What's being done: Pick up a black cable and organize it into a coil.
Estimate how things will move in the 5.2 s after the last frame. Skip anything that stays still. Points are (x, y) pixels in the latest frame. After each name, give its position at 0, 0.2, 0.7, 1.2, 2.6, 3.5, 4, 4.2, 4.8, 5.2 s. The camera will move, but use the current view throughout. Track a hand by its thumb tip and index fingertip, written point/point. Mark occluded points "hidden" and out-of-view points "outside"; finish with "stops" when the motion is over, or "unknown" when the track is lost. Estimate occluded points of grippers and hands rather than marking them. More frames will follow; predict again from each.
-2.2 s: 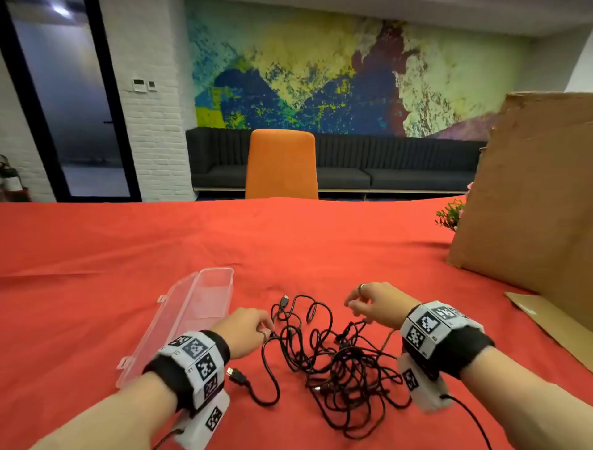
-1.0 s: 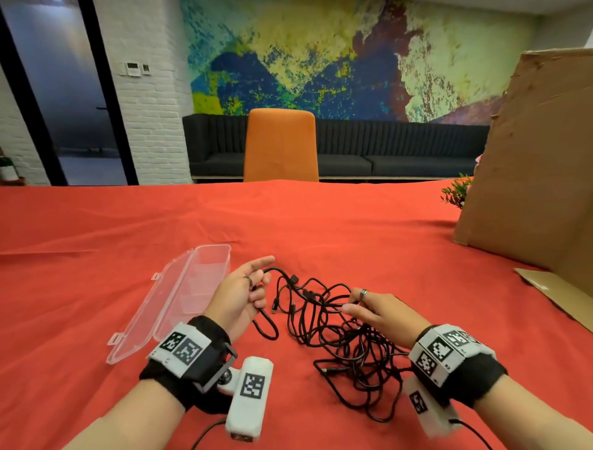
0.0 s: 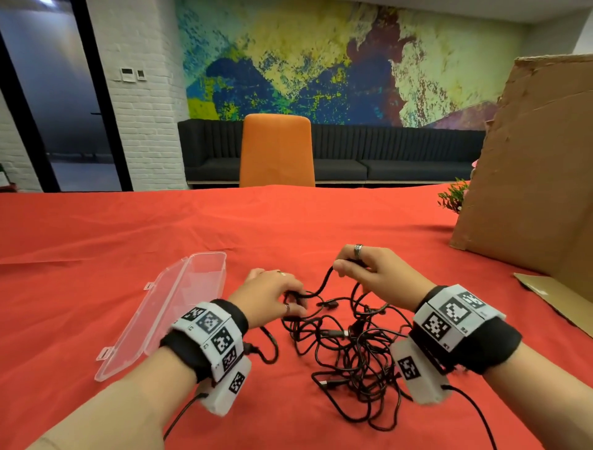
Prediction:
thick black HDMI cable: (315, 291) (335, 274) (433, 237) (317, 221) (292, 231) (313, 247) (248, 270) (242, 266) (242, 266) (278, 291)
tangle of thin black cables: (357, 362) (357, 362) (368, 353) (366, 364) (366, 364) (366, 364) (362, 366) (359, 365) (383, 312) (392, 312)
left hand: (309, 311)/(308, 304) (285, 284)/(280, 289) (266, 278)/(249, 306) (310, 191)/(323, 201) (196, 191)/(210, 186) (324, 218)/(323, 231) (279, 235)/(250, 239) (267, 220)/(238, 231) (264, 224)/(237, 233) (303, 245)/(281, 253)
right hand: (332, 263)/(343, 278) (361, 239)/(384, 256) (465, 174)/(470, 202) (342, 217)/(361, 239) (391, 213)/(385, 223) (343, 254)/(346, 248) (340, 329)/(331, 311) (324, 334)/(313, 297) (385, 251)/(381, 241) (315, 267)/(308, 256)

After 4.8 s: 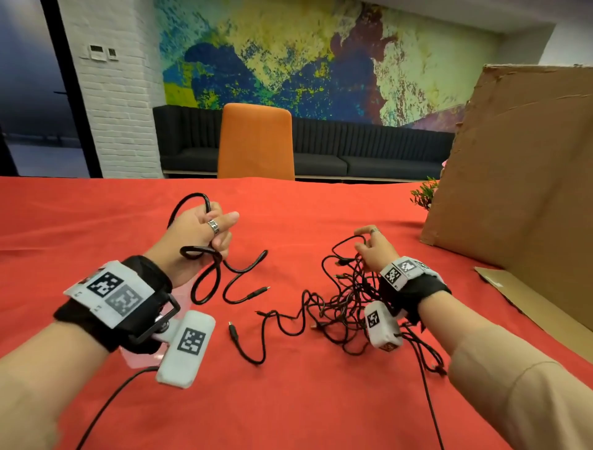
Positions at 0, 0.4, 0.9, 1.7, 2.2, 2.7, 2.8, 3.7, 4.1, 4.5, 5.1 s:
thick black HDMI cable: (213, 255) (249, 280) (277, 293) (271, 332) (306, 288) (276, 290) (275, 294) (263, 336) (266, 305) (277, 288) (274, 305)
left hand: (236, 214)/(208, 222) (276, 236)/(253, 242) (240, 239)/(249, 252) (297, 286)/(319, 267) (231, 233)/(232, 238) (260, 251)/(263, 260) (266, 256)/(258, 255) (283, 363)/(258, 331) (278, 309)/(253, 303) (302, 288)/(305, 284) (302, 310)/(284, 309)
right hand: (357, 244)/(354, 234) (287, 258)/(281, 247) (331, 301)/(345, 315) (257, 325)/(257, 333) (298, 281)/(301, 305) (267, 307)/(276, 321) (271, 328)/(283, 338) (287, 319)/(313, 311) (312, 318)/(315, 328) (289, 310)/(286, 323) (301, 307)/(323, 318)

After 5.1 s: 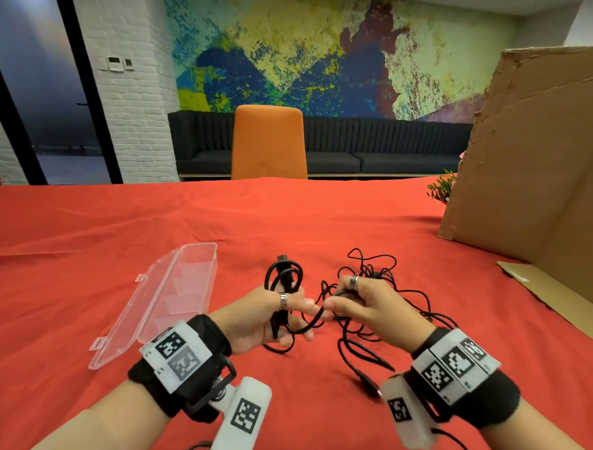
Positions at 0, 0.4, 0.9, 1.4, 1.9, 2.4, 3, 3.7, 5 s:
thick black HDMI cable: (292, 302) (288, 300) (268, 288) (279, 315) (258, 296) (274, 305) (275, 312) (269, 322) (288, 316)
left hand: (319, 306)/(301, 305) (312, 313)/(288, 309) (292, 291)/(292, 295) (304, 353)/(312, 339) (278, 315)/(282, 295) (290, 316)/(294, 303) (301, 350)/(307, 335) (274, 362)/(293, 352) (287, 310)/(286, 337)
right hand: (318, 303)/(340, 314) (318, 317)/(317, 308) (303, 327)/(326, 350) (307, 333)/(322, 321) (302, 345)/(294, 343) (303, 338)/(313, 327) (282, 320)/(296, 304) (283, 310)/(264, 301) (297, 277)/(275, 284)

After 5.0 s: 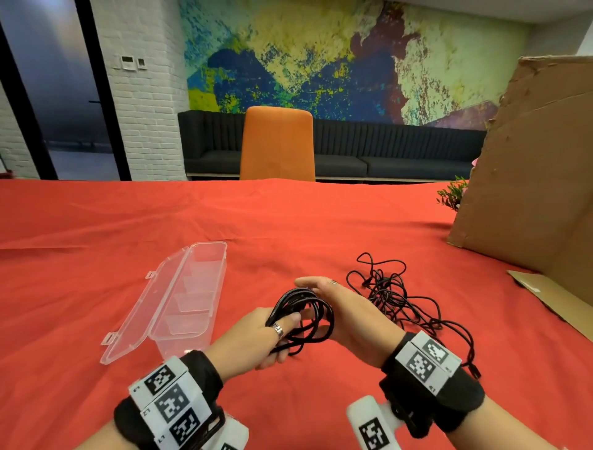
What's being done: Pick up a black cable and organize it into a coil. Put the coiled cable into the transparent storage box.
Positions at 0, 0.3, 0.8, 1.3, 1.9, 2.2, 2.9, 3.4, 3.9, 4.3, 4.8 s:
thick black HDMI cable: (301, 317) (302, 318) (304, 314) (303, 311) (310, 316) (314, 319) (283, 328) (248, 324) (225, 323) (220, 307) (178, 291)
left hand: (300, 312)/(299, 338) (302, 306)/(297, 333) (304, 305)/(313, 317) (297, 301)/(299, 303) (300, 296)/(308, 308) (293, 295)/(311, 320) (286, 327)/(282, 311) (249, 311)/(255, 304) (222, 306)/(207, 320) (215, 308)/(199, 306) (161, 340)/(165, 339)
right hand: (310, 279)/(288, 285) (311, 283)/(308, 292) (304, 287)/(298, 278) (308, 295)/(302, 288) (316, 295)/(308, 286) (317, 291)/(309, 284) (295, 296)/(284, 290) (261, 289)/(245, 290) (226, 291)/(222, 290) (200, 286)/(207, 280) (163, 271)/(170, 265)

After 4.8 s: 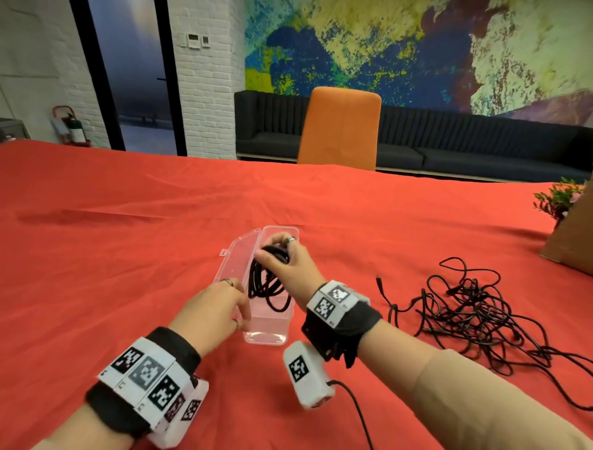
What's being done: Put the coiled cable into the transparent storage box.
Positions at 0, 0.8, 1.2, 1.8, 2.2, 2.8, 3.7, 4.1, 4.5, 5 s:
thick black HDMI cable: (270, 276) (259, 315) (265, 313) (259, 313) (265, 318) (277, 313) (281, 314) (280, 312) (281, 313) (292, 317)
transparent storage box: (264, 283) (278, 279) (279, 279) (276, 276) (272, 277) (271, 279) (274, 278) (274, 277) (274, 277) (287, 276)
left hand: (248, 323)/(253, 323) (252, 324)/(252, 322) (253, 329)/(249, 327) (250, 326)/(248, 323) (259, 323)/(256, 323) (262, 326)/(261, 323) (276, 307)/(276, 305) (274, 307)/(276, 307) (270, 310)/(272, 309) (279, 312)/(281, 310)
right hand: (255, 254)/(265, 249) (245, 311)/(250, 307) (258, 315)/(250, 289) (254, 302)/(250, 295) (265, 309)/(260, 305) (278, 310)/(268, 289) (288, 308)/(281, 303) (290, 315)/(285, 304) (282, 308)/(291, 301) (288, 307)/(299, 308)

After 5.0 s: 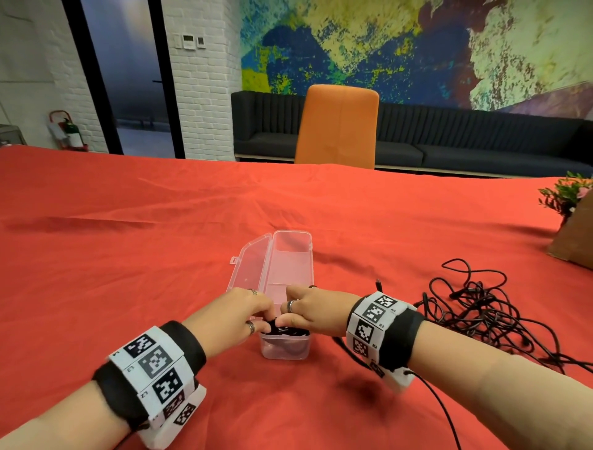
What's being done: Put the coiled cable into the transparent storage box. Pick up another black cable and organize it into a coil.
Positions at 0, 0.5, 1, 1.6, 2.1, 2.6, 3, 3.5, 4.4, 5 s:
thick black HDMI cable: (285, 329) (292, 333) (299, 334) (302, 331) (306, 333) (306, 333) (306, 333) (306, 333) (306, 333) hidden
tangle of thin black cables: (477, 313) (477, 313) (477, 313) (477, 313) (463, 324) (463, 357) (491, 370) (483, 385) (466, 381) (494, 351)
left hand: (272, 323)/(275, 321) (272, 320)/(292, 320) (242, 374)/(250, 359) (267, 315)/(277, 313) (416, 329)/(416, 299) (391, 318)/(393, 327) (383, 387)/(393, 373) (467, 340)/(471, 328) (438, 263)/(455, 288) (345, 233)/(359, 241)
right hand: (282, 318)/(294, 317) (295, 324)/(287, 320) (295, 324)/(286, 305) (525, 295)/(531, 289) (480, 317)/(479, 304) (498, 320)/(514, 328) (543, 319)/(549, 331) (501, 349)/(503, 346) (440, 353)/(428, 334) outside

